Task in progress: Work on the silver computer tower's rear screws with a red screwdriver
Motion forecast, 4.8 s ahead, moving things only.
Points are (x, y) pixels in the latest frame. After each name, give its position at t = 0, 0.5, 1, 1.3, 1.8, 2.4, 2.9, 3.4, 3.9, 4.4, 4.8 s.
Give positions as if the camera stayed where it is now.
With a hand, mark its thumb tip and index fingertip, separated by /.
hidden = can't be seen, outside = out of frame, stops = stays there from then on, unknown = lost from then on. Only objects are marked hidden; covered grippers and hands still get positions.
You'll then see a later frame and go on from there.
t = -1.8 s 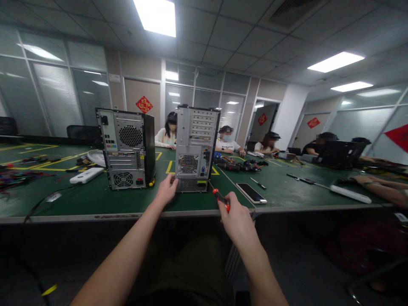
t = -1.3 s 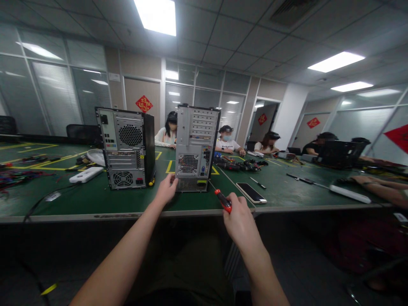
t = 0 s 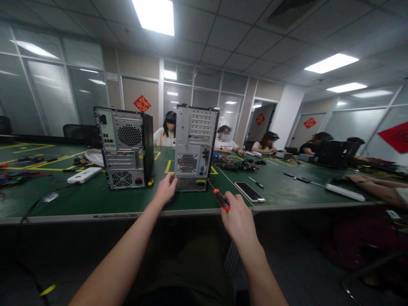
right hand: (224, 207)/(223, 202) (223, 198)/(222, 202) (222, 206)/(223, 201) (220, 200)/(221, 201) (220, 200)/(222, 201) (219, 199)/(222, 202) (219, 199)/(222, 202) (221, 204)/(223, 199) (220, 198)/(221, 202) (226, 192)/(222, 202) (219, 201)/(222, 198)

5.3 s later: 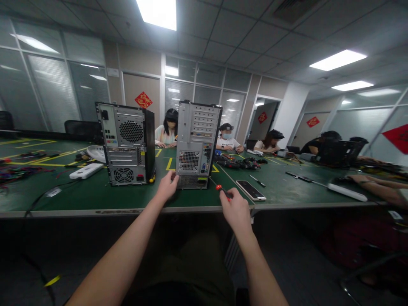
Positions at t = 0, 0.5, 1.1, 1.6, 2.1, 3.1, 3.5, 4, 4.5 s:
red and black screwdriver: (220, 189) (222, 189) (234, 190) (262, 180) (255, 179) (205, 185) (210, 186) (224, 190) (222, 190)
right hand: (223, 192)/(225, 197) (223, 195)/(232, 194) (236, 197)/(238, 199) (262, 185)/(260, 190) (252, 184)/(253, 184) (208, 196)/(210, 196) (214, 195)/(215, 194) (227, 196)/(228, 193) (225, 196)/(226, 194)

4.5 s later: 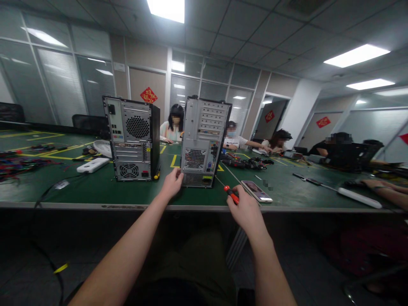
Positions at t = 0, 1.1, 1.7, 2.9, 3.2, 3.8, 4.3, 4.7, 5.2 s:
right hand: (231, 196)/(231, 194) (231, 196)/(231, 194) (224, 195)/(224, 193) (225, 194)/(225, 192) (230, 187)/(230, 194) (227, 195)/(222, 191) (233, 188)/(232, 193) (235, 182)/(233, 192) (226, 194)/(227, 191)

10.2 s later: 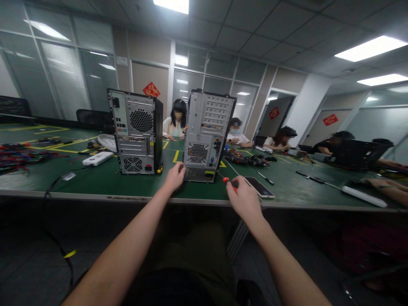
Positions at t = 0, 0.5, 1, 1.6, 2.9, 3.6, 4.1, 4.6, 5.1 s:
right hand: (229, 182)/(232, 184) (234, 182)/(233, 190) (230, 185)/(234, 190) (228, 191)/(225, 186) (231, 185)/(232, 189) (232, 184)/(233, 187) (232, 188)/(232, 185) (235, 185)/(237, 185) (229, 186)/(233, 190)

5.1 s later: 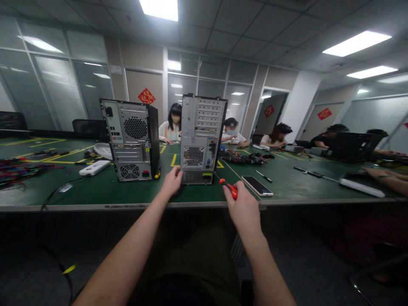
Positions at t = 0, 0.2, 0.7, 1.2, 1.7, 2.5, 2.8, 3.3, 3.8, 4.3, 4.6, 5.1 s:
right hand: (227, 188)/(231, 191) (229, 186)/(233, 191) (232, 193)/(230, 187) (229, 194)/(228, 189) (230, 189)/(231, 188) (231, 189)/(231, 190) (231, 197)/(229, 190) (231, 189)/(230, 191) (229, 191)/(231, 194) (230, 192)/(231, 195) (230, 197)/(231, 193) (230, 196)/(231, 192)

